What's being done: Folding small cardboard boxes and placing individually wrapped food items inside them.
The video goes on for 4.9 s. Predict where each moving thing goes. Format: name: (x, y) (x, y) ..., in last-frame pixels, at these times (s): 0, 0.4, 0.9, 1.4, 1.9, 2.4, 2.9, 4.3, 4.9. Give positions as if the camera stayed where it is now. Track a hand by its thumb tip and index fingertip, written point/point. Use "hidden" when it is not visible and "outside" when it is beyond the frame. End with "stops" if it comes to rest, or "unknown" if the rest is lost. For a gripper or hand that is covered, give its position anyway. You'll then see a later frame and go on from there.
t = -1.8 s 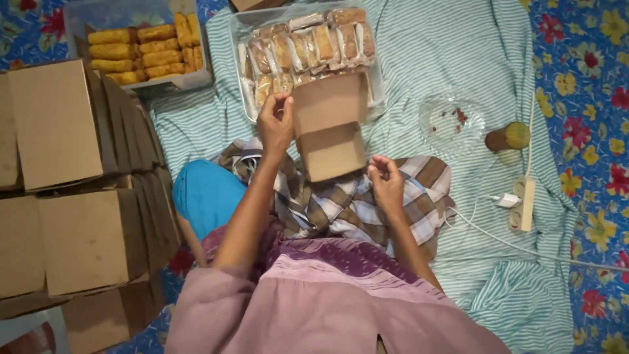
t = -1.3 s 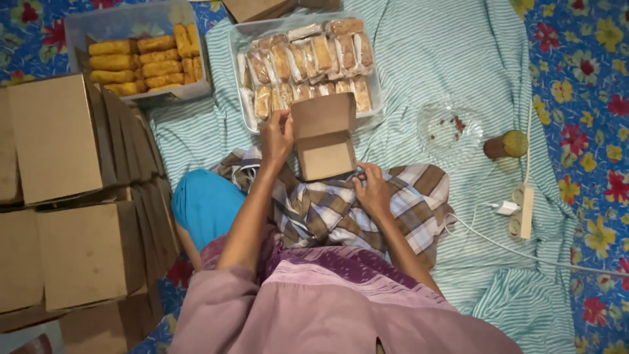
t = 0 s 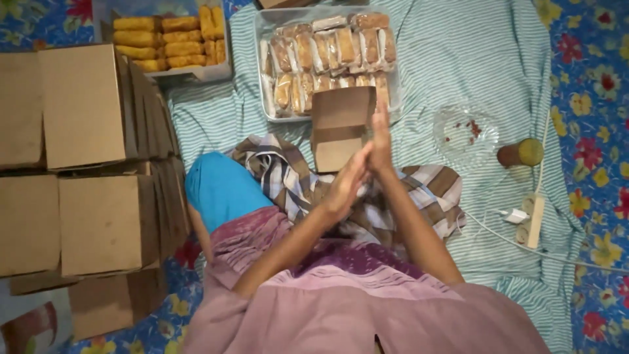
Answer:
plastic-wrapped cake slice: (387, 46) (387, 46) (387, 46) (376, 48) (382, 47) (374, 119) (372, 141) (397, 117) (416, 128)
left hand: (355, 156)/(374, 147) (328, 189)/(327, 188) (329, 189)/(330, 190) (330, 191)/(331, 192) (330, 190)/(331, 191) (367, 150)/(355, 115) (371, 179)/(361, 148) (346, 160)/(340, 155) (349, 165)/(338, 147)
right hand: (375, 118)/(379, 98) (391, 101)/(399, 90) (372, 64)/(378, 61) (360, 67)/(374, 57) (373, 59)/(379, 56) (381, 122)/(369, 119) (379, 131)/(361, 131) (402, 117)/(399, 113) (409, 130)/(421, 127)

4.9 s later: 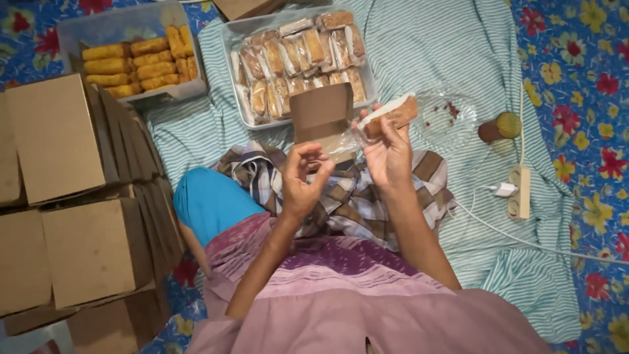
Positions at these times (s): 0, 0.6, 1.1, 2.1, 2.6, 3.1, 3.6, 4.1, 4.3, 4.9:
plastic-wrapped cake slice: (389, 116) (391, 119) (374, 121) (373, 124) (378, 124) (383, 123) (369, 123) (366, 121) (372, 122) (370, 125)
left hand: (331, 161)/(318, 145) (325, 162)/(319, 155) (346, 147)/(341, 140) (346, 150)/(347, 149) (349, 163)/(351, 158) (344, 172)/(335, 170) (343, 158)/(339, 158) (344, 159)/(332, 145) (346, 166)/(333, 152) (342, 166)/(334, 154)
right hand: (386, 118)/(397, 114) (391, 119)/(398, 116) (356, 138)/(379, 124) (345, 148)/(377, 126) (350, 148)/(381, 123) (355, 149)/(387, 120) (343, 149)/(374, 122) (342, 150)/(372, 119) (347, 150)/(380, 116) (344, 155)/(379, 121)

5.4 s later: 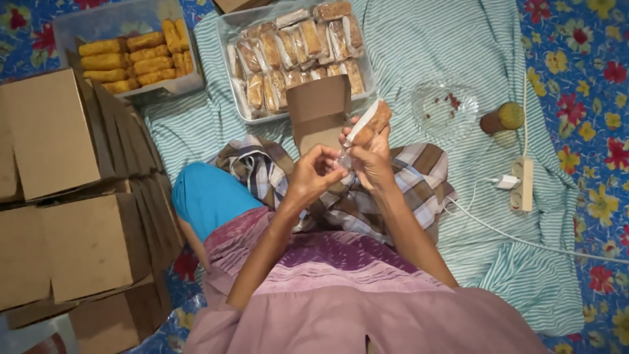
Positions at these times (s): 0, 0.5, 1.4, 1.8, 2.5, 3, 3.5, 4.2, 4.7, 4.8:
left hand: (349, 173)/(339, 155) (346, 164)/(339, 156) (359, 156)/(349, 142) (360, 158)/(352, 144) (348, 148)/(346, 148) (344, 148)/(339, 147) (338, 154)/(332, 147) (341, 161)/(337, 156) stops
right hand: (346, 154)/(377, 121) (343, 151)/(372, 116) (352, 140)/(378, 118) (375, 128)/(377, 123) (364, 137)/(375, 119) (342, 150)/(371, 115) (348, 146)/(379, 110) (340, 157)/(375, 114) stops

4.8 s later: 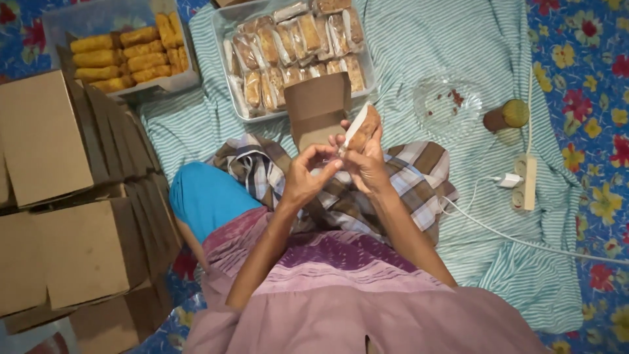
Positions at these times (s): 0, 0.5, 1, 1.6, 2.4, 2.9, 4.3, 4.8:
plastic-wrapped cake slice: (362, 127) (356, 127) (351, 135) (346, 144) (333, 155) (324, 149) (328, 175) (330, 186)
left hand: (342, 165)/(335, 152) (337, 160)/(335, 154) (331, 158)/(332, 157) (327, 161)/(327, 161) (332, 176)/(331, 166) (333, 168)/(324, 157) (306, 152)/(309, 147) (317, 163)/(320, 163)
right hand: (342, 155)/(374, 115) (366, 126)/(362, 123) (357, 129)/(346, 118) (348, 143)/(338, 135) (332, 162)/(327, 140) (333, 161)/(324, 147) (333, 203)/(322, 176) (337, 211)/(324, 193)

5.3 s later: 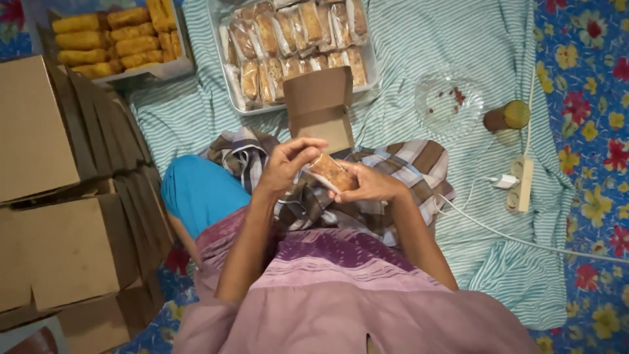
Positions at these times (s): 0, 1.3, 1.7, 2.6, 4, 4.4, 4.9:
left hand: (317, 150)/(324, 144) (319, 160)/(319, 156) (307, 153)/(308, 158) (317, 160)/(320, 161) (305, 150)/(311, 151) (317, 155)/(319, 151) (309, 149)/(311, 155)
right hand: (338, 200)/(323, 177) (342, 198)/(328, 163) (342, 200)/(328, 171) (341, 210)/(327, 192) (345, 203)/(328, 174) (343, 193)/(327, 157) (344, 198)/(326, 162)

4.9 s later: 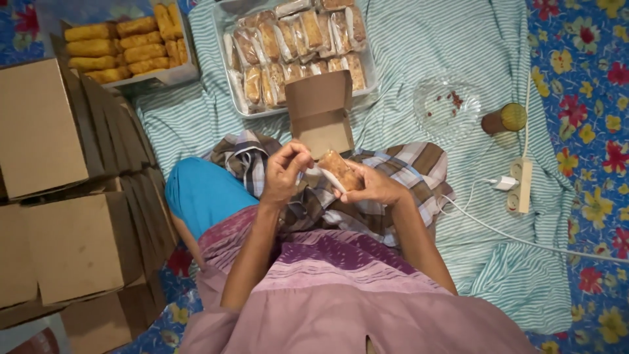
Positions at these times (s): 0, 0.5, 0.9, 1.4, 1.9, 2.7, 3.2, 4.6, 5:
plastic-wrapped cake slice: (339, 172) (335, 185) (335, 195) (338, 178) (338, 174) (334, 195) (332, 178) (329, 162) (307, 151)
left hand: (309, 153)/(311, 159) (319, 166)/(323, 157) (322, 175)/(326, 173) (307, 156)/(314, 156) (318, 166)/(318, 163) (318, 172)/(325, 170) (299, 149)/(303, 148) (316, 177)/(309, 165) (297, 167)/(288, 157)
right hand: (343, 201)/(326, 167) (344, 215)/(325, 186) (344, 220)/(328, 200) (343, 205)/(327, 180) (343, 202)/(328, 174) (342, 221)/(323, 197) (335, 203)/(321, 170) (383, 137)/(362, 125) (374, 145)/(362, 137)

